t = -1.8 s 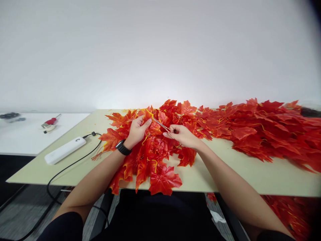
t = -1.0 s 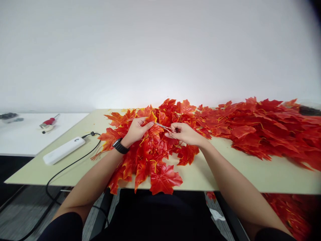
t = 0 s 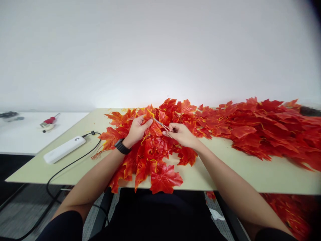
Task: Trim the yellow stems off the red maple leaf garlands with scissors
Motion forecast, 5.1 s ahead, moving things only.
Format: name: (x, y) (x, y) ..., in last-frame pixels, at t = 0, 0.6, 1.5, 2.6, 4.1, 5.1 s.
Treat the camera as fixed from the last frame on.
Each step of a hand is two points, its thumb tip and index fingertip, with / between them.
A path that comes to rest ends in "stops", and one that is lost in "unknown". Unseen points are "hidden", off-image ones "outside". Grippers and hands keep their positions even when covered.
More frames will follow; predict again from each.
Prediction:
right hand: (164, 133)/(175, 133) (164, 133)/(176, 133) (163, 133)/(172, 134) (158, 134)/(169, 137) (160, 135)/(170, 138) (157, 134)/(168, 139)

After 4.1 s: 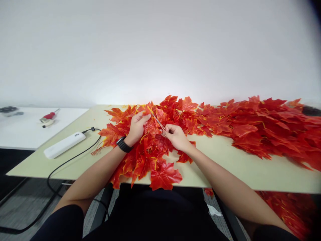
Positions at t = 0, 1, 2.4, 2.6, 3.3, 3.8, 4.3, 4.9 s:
left hand: (152, 115)/(150, 118) (153, 114)/(150, 120) (155, 117)/(155, 120) (155, 117)/(154, 119) (155, 117)/(157, 116) (154, 118)/(157, 118) (154, 118)/(155, 123) (155, 118)/(156, 121)

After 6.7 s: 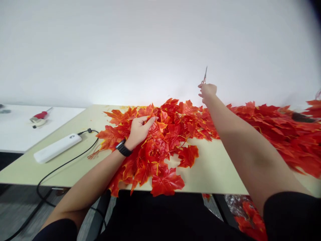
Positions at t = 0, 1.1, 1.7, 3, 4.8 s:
small metal scissors: hidden (186, 117) (184, 119) (183, 121) (167, 128)
left hand: (156, 118)/(156, 125) (165, 131)/(159, 118) (161, 122)/(152, 116) (166, 132)/(165, 134) (148, 112)/(148, 109)

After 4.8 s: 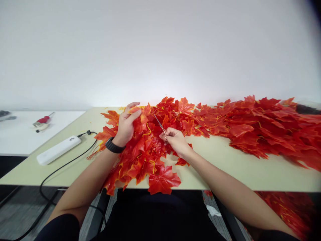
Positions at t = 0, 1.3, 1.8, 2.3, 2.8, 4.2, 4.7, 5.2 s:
small metal scissors: (161, 127) (179, 117) (173, 118) (177, 117) (168, 123) (162, 127) stops
red maple leaf garland: (146, 143) (148, 143) (149, 146) stops
left hand: (140, 111)/(141, 109) (148, 120)/(144, 113) (158, 133)/(165, 131) (162, 134)/(162, 127) (162, 124)/(160, 127) (153, 119)/(151, 123) (156, 122)/(152, 127) (156, 122)/(152, 127)
right hand: (159, 135)/(168, 137) (169, 125)/(179, 131) (166, 129)/(175, 133) (168, 126)/(177, 131) (161, 133)/(171, 136) (160, 135)/(173, 136) stops

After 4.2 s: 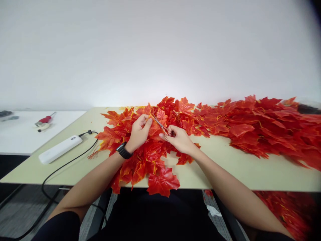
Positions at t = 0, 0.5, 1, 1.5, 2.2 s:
small metal scissors: (162, 127) (162, 128) (162, 128) (162, 129) (172, 118)
left hand: (153, 118)/(151, 123) (156, 122)/(153, 126) (156, 121)/(152, 126) (156, 121)/(152, 126) (159, 124)/(156, 127)
right hand: (160, 135)/(173, 136) (159, 136)/(172, 137) (159, 136)/(172, 138) (159, 135)/(173, 139) (166, 126)/(177, 130)

